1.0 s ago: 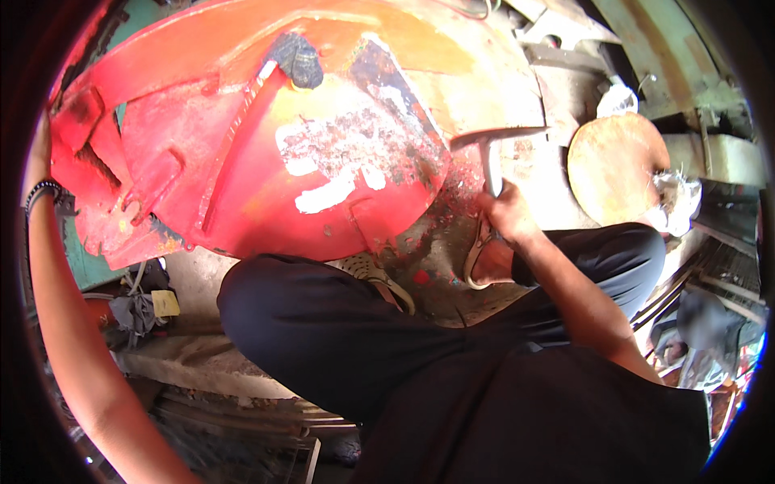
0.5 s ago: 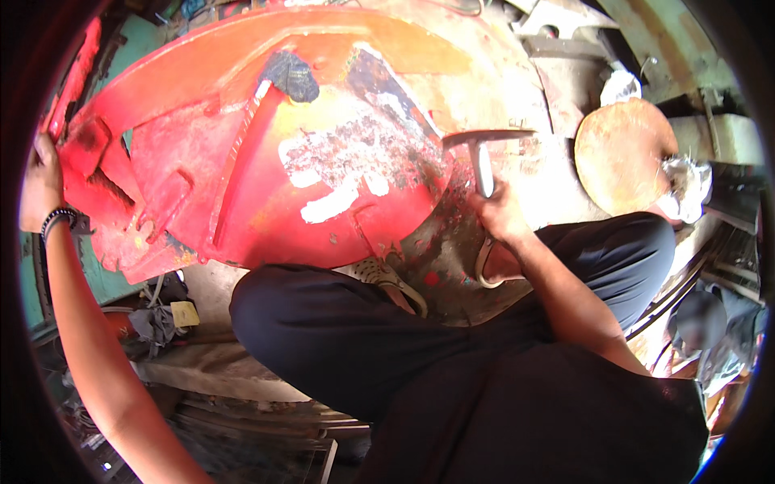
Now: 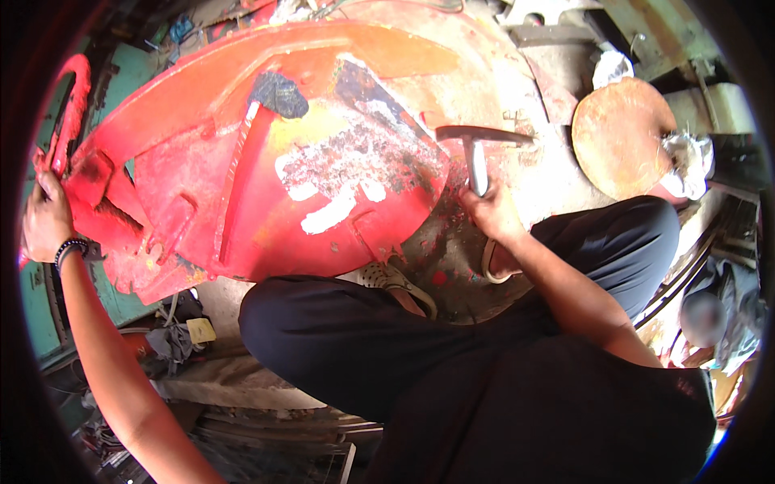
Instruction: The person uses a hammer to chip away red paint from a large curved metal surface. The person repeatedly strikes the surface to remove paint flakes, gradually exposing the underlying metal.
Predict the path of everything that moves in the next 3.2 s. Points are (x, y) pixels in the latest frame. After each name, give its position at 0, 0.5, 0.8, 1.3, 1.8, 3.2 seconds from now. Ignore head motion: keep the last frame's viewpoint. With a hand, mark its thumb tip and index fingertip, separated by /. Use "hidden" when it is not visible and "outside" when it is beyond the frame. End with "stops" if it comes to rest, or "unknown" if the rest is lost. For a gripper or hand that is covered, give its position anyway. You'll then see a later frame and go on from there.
chipping hammer: (475, 149) (471, 154) (467, 153) (467, 152) (464, 161) (452, 189)
right hand: (464, 199)/(465, 197) (462, 197)/(466, 191) (464, 198)/(468, 197) (463, 198)/(465, 192) (459, 209)/(464, 197) (459, 220)/(465, 208)

